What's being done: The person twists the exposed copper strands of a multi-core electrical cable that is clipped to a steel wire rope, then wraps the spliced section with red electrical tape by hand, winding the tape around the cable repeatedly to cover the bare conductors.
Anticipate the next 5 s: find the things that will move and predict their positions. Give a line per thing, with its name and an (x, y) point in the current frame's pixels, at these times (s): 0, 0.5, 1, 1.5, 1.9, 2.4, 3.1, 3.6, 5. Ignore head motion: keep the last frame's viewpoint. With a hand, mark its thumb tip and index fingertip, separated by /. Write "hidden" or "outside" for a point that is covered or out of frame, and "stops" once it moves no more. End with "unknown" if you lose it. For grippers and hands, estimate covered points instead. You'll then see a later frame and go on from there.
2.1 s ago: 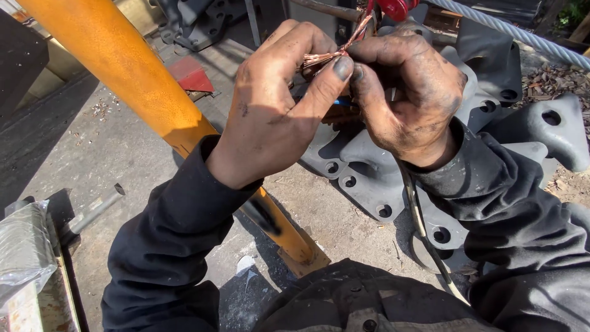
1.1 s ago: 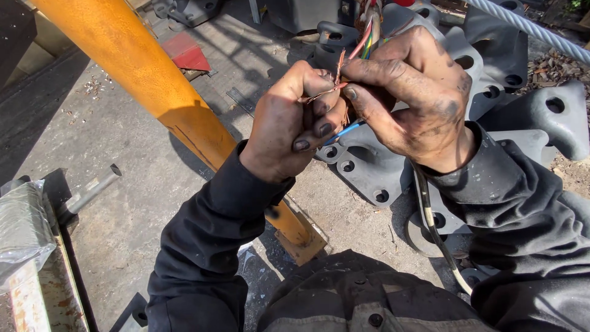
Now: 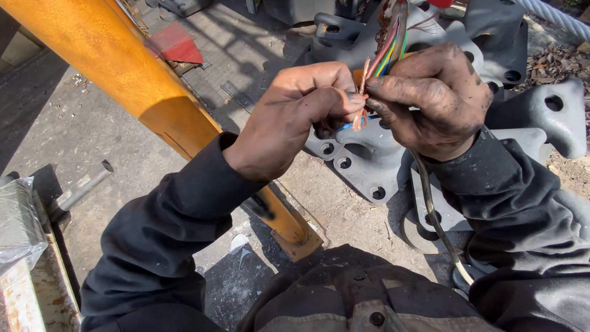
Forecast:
thick grey multi-core cable with stripped end: (391, 39) (385, 45) (394, 48) (393, 44) (403, 43) (399, 32) (383, 31) (382, 39) (387, 41)
thin beige three-core cable: (430, 205) (419, 209) (418, 210) (424, 211) (421, 209) (428, 205) (423, 205) (415, 207) (424, 195)
left hand: (351, 99)/(340, 116) (351, 86)/(342, 61) (354, 86)/(363, 115) (355, 66)/(377, 50) (372, 69)/(366, 56) (373, 67)/(363, 35) (383, 95)/(331, 68) (365, 75)/(367, 111) (391, 100)/(383, 77)
right hand: (364, 91)/(376, 86) (358, 86)/(370, 77) (376, 99)/(388, 89) (375, 87)/(387, 78) (395, 90)/(402, 81) (391, 66)/(399, 60) (381, 65)/(386, 63) (381, 79)/(390, 75) (394, 59)/(405, 56)

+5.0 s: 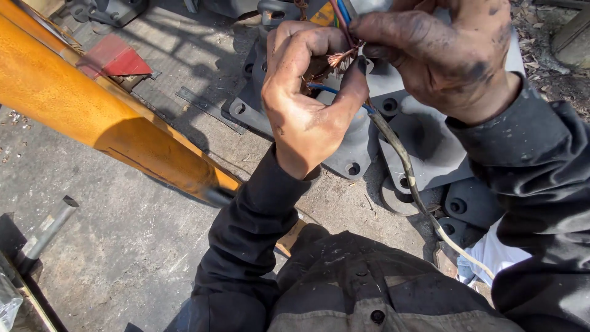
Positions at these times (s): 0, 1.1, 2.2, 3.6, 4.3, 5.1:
thick grey multi-core cable with stripped end: (342, 14) (338, 17) (347, 16) (334, 29) (334, 32) (329, 42)
thin beige three-core cable: (404, 161) (392, 164) (391, 169) (412, 196) (407, 192) (403, 188)
left hand: (357, 73)/(344, 51) (378, 96)/(368, 61) (370, 93)/(375, 63) (364, 104)/(370, 74) (368, 111)/(369, 79) (355, 111)/(365, 83)
right hand: (353, 32)/(362, 26) (386, 67)/(401, 105) (390, 108)/(410, 101) (403, 77)/(391, 107) (407, 66)/(392, 104) (393, 90)/(391, 136)

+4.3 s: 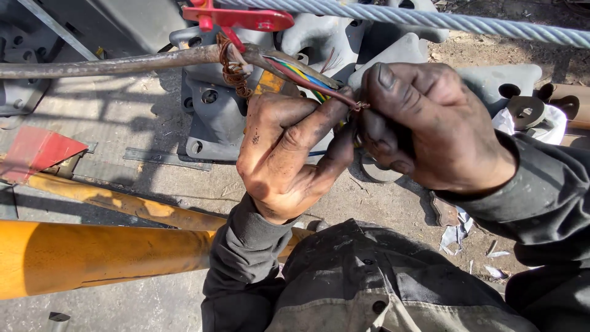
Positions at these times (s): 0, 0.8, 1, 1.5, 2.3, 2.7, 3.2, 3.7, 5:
thick grey multi-core cable with stripped end: (278, 63) (276, 74) (278, 67) (275, 67) (270, 79) (334, 57) outside hidden hidden
thin beige three-core cable: (441, 219) (432, 217) (414, 185) (386, 164) (416, 236) (419, 185) (426, 149) (432, 21) (400, 195)
left hand: (349, 127)/(342, 102) (334, 131)/(338, 106) (336, 133)/(340, 108) (331, 127)/(334, 102) (346, 153)/(321, 151) (382, 126)/(363, 140) (336, 27)/(331, 54) outside (167, 300)/(155, 305)
right hand: (385, 79)/(383, 125) (377, 108)/(393, 157) (378, 148)/(391, 91) (368, 120)/(391, 130) (333, 163)/(344, 149) (363, 190)/(376, 146) (396, 191)/(401, 172) (380, 278)/(383, 266) unknown

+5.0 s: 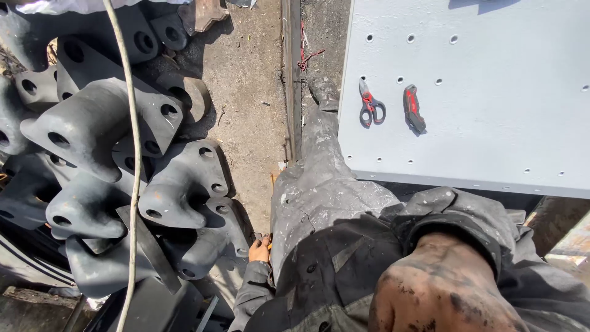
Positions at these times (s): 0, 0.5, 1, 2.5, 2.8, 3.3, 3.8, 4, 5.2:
thick grey multi-core cable with stripped end: hidden hidden hidden (210, 177) (220, 186) (121, 169) (77, 187) (74, 174) (53, 260)
thin beige three-core cable: (135, 129) (135, 129) (135, 129) (425, 125) (377, 125) (381, 186) (399, 148) (391, 122) (350, 194)
roll of red electrical tape: hidden hidden hidden (327, 203) (308, 219) (295, 260) (252, 256) (243, 243) (74, 260)
left hand: (270, 229)/(268, 236) (230, 223)/(230, 226) (210, 196)/(211, 194) (164, 319)/(170, 299) outside (205, 275)/(198, 246) (125, 228)/(135, 207) (142, 191)/(138, 181) (99, 301)/(143, 296)

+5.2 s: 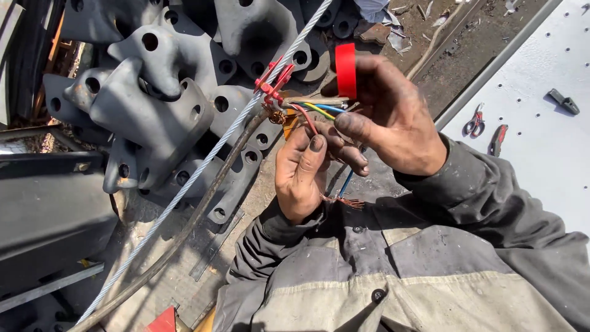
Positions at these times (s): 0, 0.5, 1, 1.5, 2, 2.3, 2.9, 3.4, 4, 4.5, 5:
thick grey multi-core cable with stripped end: (309, 106) (271, 102) (311, 109) (298, 93) (305, 98) (293, 96) (298, 124) (296, 129) (308, 144) (303, 144) (313, 145)
thin beige three-core cable: (424, 57) (366, 74) (385, 70) (392, 76) (384, 74) (384, 77) (381, 91) (363, 91) (376, 104) (376, 103) (377, 99)
roll of red electrical tape: (345, 72) (280, 86) (382, 119) (382, 136) (375, 136) (357, 141) (361, 157) (354, 170) (372, 161) (380, 166) (389, 160)
left hand: (318, 143)/(339, 138) (293, 148)/(299, 125) (366, 160)/(356, 118) (355, 140)/(345, 101) (356, 137)/(358, 107) (343, 132)/(342, 109) (353, 173)/(349, 135) (355, 180)/(347, 154) (363, 193)/(350, 157) (361, 212)/(355, 181) (350, 186)/(349, 147)
right hand: (343, 122)/(344, 66) (292, 118)/(282, 90) (395, 146)/(387, 124) (422, 131)/(385, 128) (407, 142)/(392, 116) (359, 171)/(366, 144) (373, 163)/(373, 163) (374, 174)/(369, 172) (395, 151)/(370, 142) (411, 146)/(373, 153) (409, 152)/(382, 142)

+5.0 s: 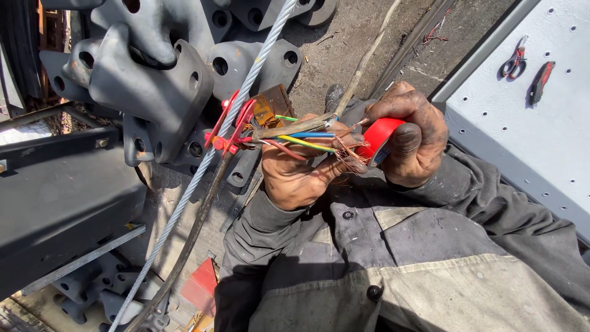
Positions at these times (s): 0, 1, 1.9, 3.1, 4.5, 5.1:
thick grey multi-core cable with stripped end: (290, 134) (288, 137) (284, 115) (285, 112) (288, 125) (285, 118)
thin beige three-core cable: (361, 66) (365, 72) (358, 66) (356, 63) (367, 71) (373, 63)
roll of red electrical tape: (380, 142) (376, 142) (368, 139) (365, 137) (374, 133) (369, 132)
left hand: (339, 173)/(331, 133) (299, 154)/(318, 123) (338, 150)/(338, 129) (333, 147)/(333, 127) (300, 149)/(328, 130) (334, 148)/(335, 128)
right hand: (402, 133)/(373, 118) (392, 135)/(370, 119) (378, 124)/(358, 119) (374, 119)/(356, 110) (383, 117)/(364, 107) (381, 113)/(361, 109)

